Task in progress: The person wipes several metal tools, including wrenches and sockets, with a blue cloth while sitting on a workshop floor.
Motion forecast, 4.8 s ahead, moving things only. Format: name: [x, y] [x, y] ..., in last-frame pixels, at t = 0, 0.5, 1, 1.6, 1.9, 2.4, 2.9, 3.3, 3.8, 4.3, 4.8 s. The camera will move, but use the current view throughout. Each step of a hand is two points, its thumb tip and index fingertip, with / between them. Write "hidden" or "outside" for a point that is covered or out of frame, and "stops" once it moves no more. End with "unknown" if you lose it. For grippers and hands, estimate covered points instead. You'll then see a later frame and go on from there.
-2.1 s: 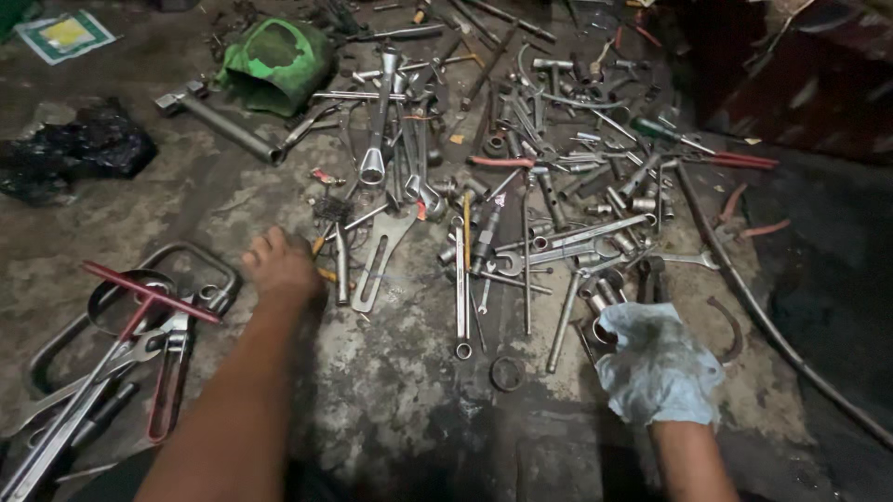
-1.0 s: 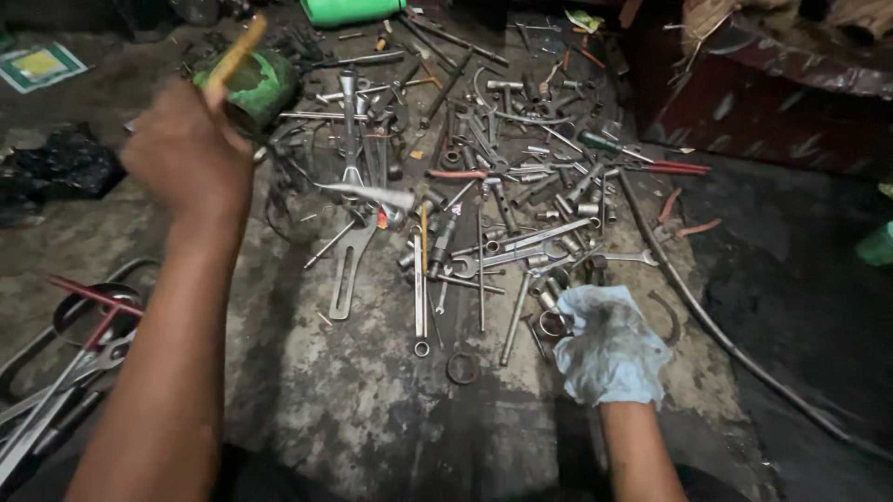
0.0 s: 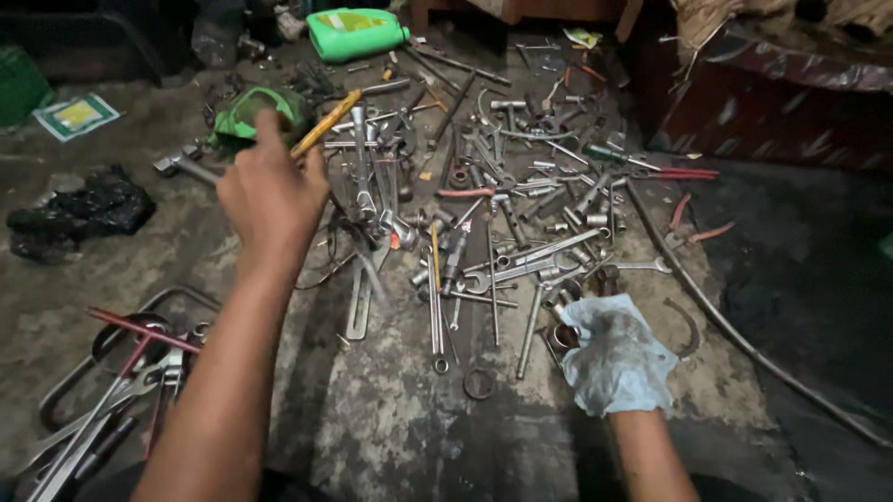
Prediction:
yellow T-handle socket wrench: [310, 151] [296, 152] [218, 131] [403, 178] [499, 281] [518, 325] [460, 314] [473, 329] [487, 323] [496, 320] [483, 329]
light blue cloth: [617, 356] [610, 359] [615, 347] [613, 357] [655, 369] [552, 338] [484, 366] [523, 369] [529, 352] [530, 340] [543, 329]
tangle of dark wire: [335, 248] [367, 219] [427, 116] [502, 214] stops
left hand: [314, 150]/[278, 128] [303, 146]/[289, 141] [241, 116]/[248, 126] [412, 180]/[411, 175] [475, 268]/[468, 269] [519, 324]/[522, 338] [460, 308]/[445, 309] [447, 313]/[435, 321] [454, 314]/[453, 332] [452, 316]/[455, 340] [464, 319]/[469, 342]
right hand: [577, 348]/[575, 318] [571, 339]/[577, 321] [581, 342]/[581, 320] [581, 347]/[581, 329] [627, 368]/[636, 358] [570, 307]/[558, 307] [494, 364]/[491, 348] [542, 360]/[538, 345] [545, 317]/[546, 304] [560, 304]/[574, 284] [515, 328]/[507, 319]

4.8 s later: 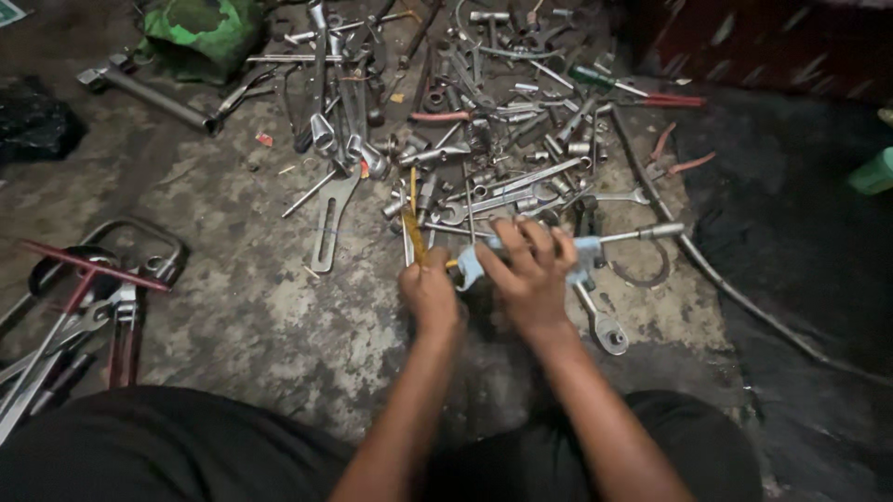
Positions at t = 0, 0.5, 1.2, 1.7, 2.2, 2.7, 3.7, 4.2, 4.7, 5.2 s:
yellow T-handle socket wrench: [460, 262] [478, 242] [475, 235] [500, 248] [484, 246] [469, 238] [475, 235] [482, 236] [485, 244] [488, 234]
light blue cloth: [523, 258] [573, 221] [670, 230] [603, 216] [570, 239] [562, 216] [580, 222] [589, 237] [596, 248] [582, 248]
left hand: [441, 252]/[447, 275] [409, 238]/[417, 266] [418, 242]/[420, 272] [427, 243]/[428, 273] [407, 240]/[417, 269] [384, 234]/[396, 252] [422, 236]/[420, 262] [429, 234]/[427, 262] [426, 245]/[425, 268] [417, 225]/[428, 262]
right hand: [494, 258]/[487, 249] [585, 232]/[573, 207] [701, 218]/[699, 204] [657, 216]/[626, 206] [599, 218]/[592, 208] [581, 229]/[580, 204] [624, 208]/[618, 193] [629, 208]/[606, 207] [636, 204]/[620, 214] [610, 207]/[607, 224]

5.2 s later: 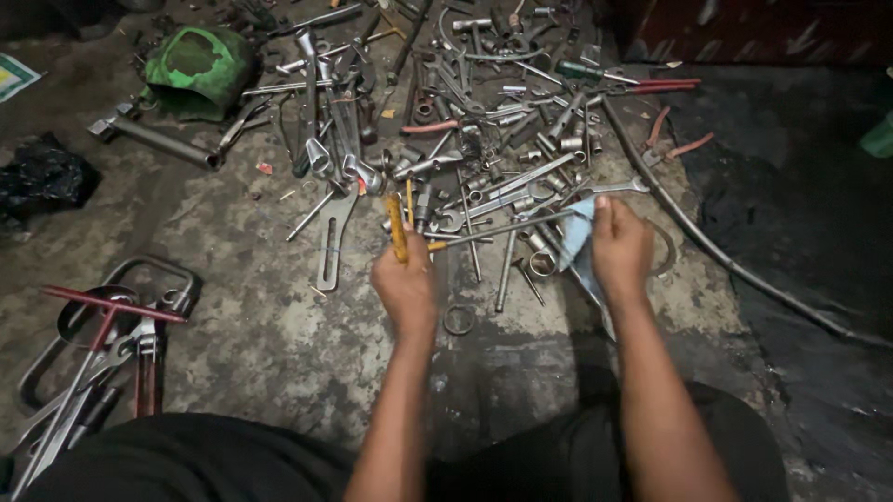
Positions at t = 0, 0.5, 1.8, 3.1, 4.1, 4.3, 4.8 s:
yellow T-handle socket wrench: [481, 234] [488, 236] [475, 270] [483, 237] [474, 218] [481, 218] [499, 217]
light blue cloth: [578, 240] [582, 243] [604, 192] [504, 257] [488, 237] [507, 246] [498, 236]
left hand: [410, 231]/[425, 267] [433, 231]/[446, 247] [438, 252]/[431, 254] [466, 241]/[476, 256] [464, 229]/[471, 250] [471, 232]/[479, 251] [482, 236]/[486, 257]
right hand: [602, 197]/[602, 214] [612, 197]/[608, 230] [660, 175]/[645, 169] [536, 213]/[538, 197] [488, 242]/[494, 215] [525, 222]/[535, 201] [515, 215]/[511, 170]

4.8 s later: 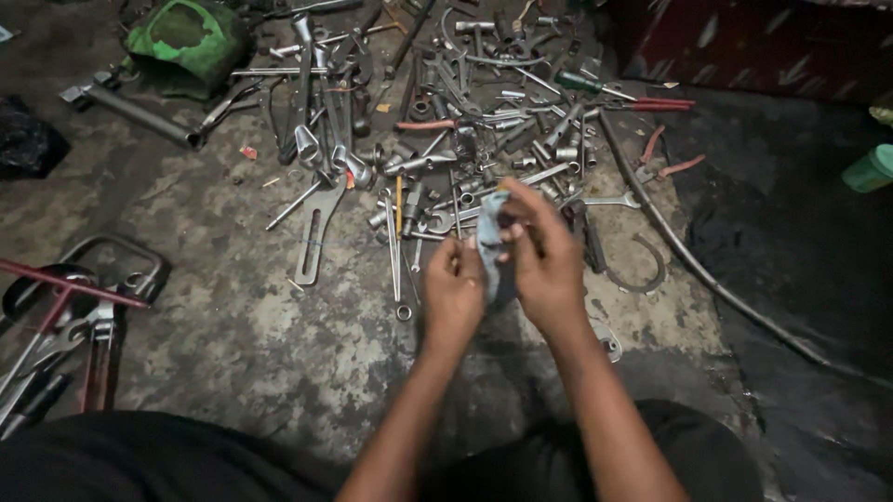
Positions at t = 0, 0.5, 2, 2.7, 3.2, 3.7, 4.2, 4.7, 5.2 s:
yellow T-handle socket wrench: [491, 223] [507, 189] [509, 217] [510, 219] [475, 207] [499, 216] [503, 224] [501, 222] [489, 222]
light blue cloth: [491, 244] [501, 231] [548, 236] [514, 260] [499, 257] [577, 235] [678, 235] [533, 201] [520, 208]
left hand: [473, 242]/[475, 263] [476, 239]/[480, 260] [486, 242]/[479, 246] [488, 243]/[483, 244] [456, 230]/[451, 234] [474, 236]/[468, 235] [477, 244]/[471, 241] [481, 250]/[472, 230] [469, 254]/[462, 212]
right hand: [511, 223]/[510, 177] [516, 243]/[491, 195] [554, 224]/[543, 216] [567, 215]/[556, 199] [505, 284]/[511, 255] [616, 210]/[608, 210] [715, 238]/[691, 229] [574, 198]/[546, 186] [541, 219]/[536, 197]

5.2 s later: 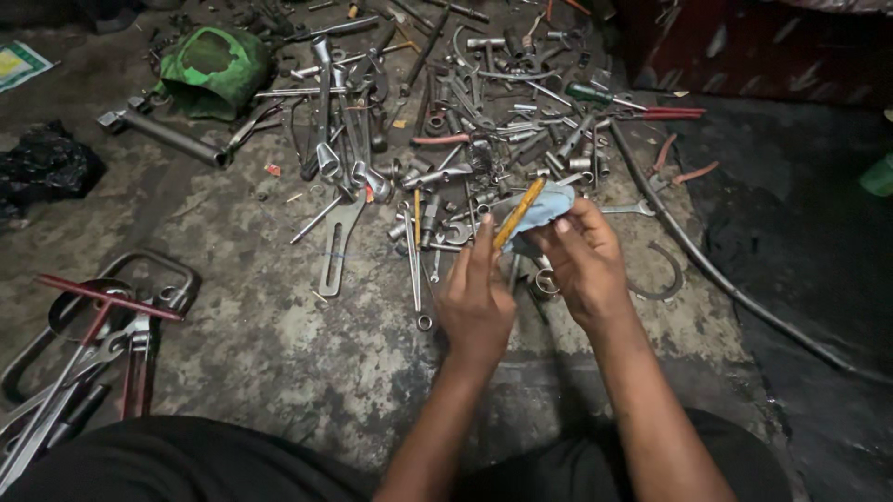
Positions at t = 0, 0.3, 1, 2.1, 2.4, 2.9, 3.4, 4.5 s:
yellow T-handle socket wrench: [511, 224] [532, 235] [518, 228] [529, 252] [561, 238] [580, 232] [550, 237] [545, 247]
light blue cloth: [540, 211] [546, 215] [526, 214] [512, 228] [533, 234] [546, 237] [542, 225] [542, 223]
left hand: [491, 256]/[485, 215] [505, 264]/[512, 221] [492, 272]/[496, 227] [528, 262]/[514, 278] [553, 262]/[550, 287] [558, 262]/[556, 264] [545, 258]/[539, 298] [544, 264]/[534, 281]
right hand: [561, 220]/[555, 200] [566, 219]/[561, 203] [558, 231]/[547, 203] [545, 241]/[535, 210] [567, 233]/[556, 209] [592, 217]/[572, 218] [585, 216]/[564, 203] [579, 208]/[562, 203]

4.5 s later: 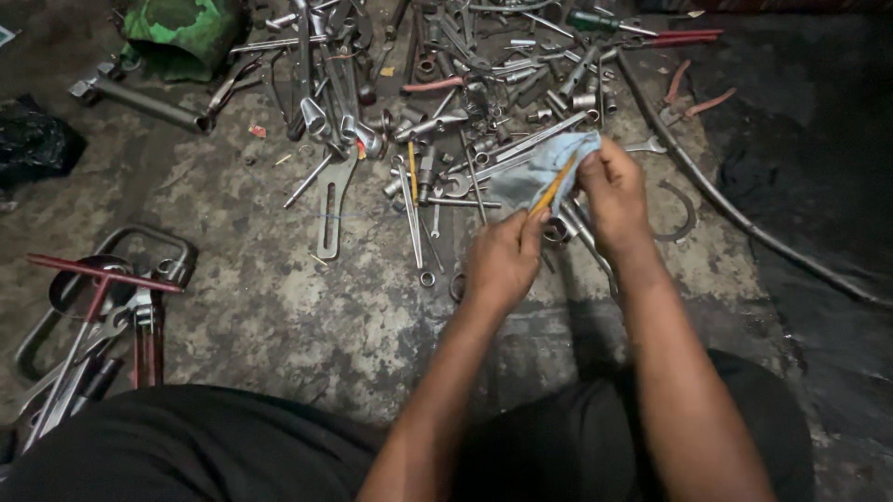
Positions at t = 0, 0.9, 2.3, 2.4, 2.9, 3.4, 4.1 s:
yellow T-handle socket wrench: [547, 197] [557, 188] [511, 189] [495, 196] [373, 212] [451, 197] [434, 198]
light blue cloth: [544, 170] [567, 172] [513, 196] [511, 193] [449, 212] [586, 174] [515, 227]
left hand: [546, 214]/[536, 233] [544, 203]/[527, 229] [514, 217]/[533, 218] [500, 225]/[516, 217] [355, 172]/[372, 138] [372, 157]/[401, 153] [324, 182]/[348, 170]
right hand: [584, 151]/[565, 147] [591, 169]/[565, 163] [516, 214]/[508, 184] [511, 218]/[504, 193] [514, 229]/[497, 212] [667, 145]/[633, 164] [561, 182]/[542, 194]

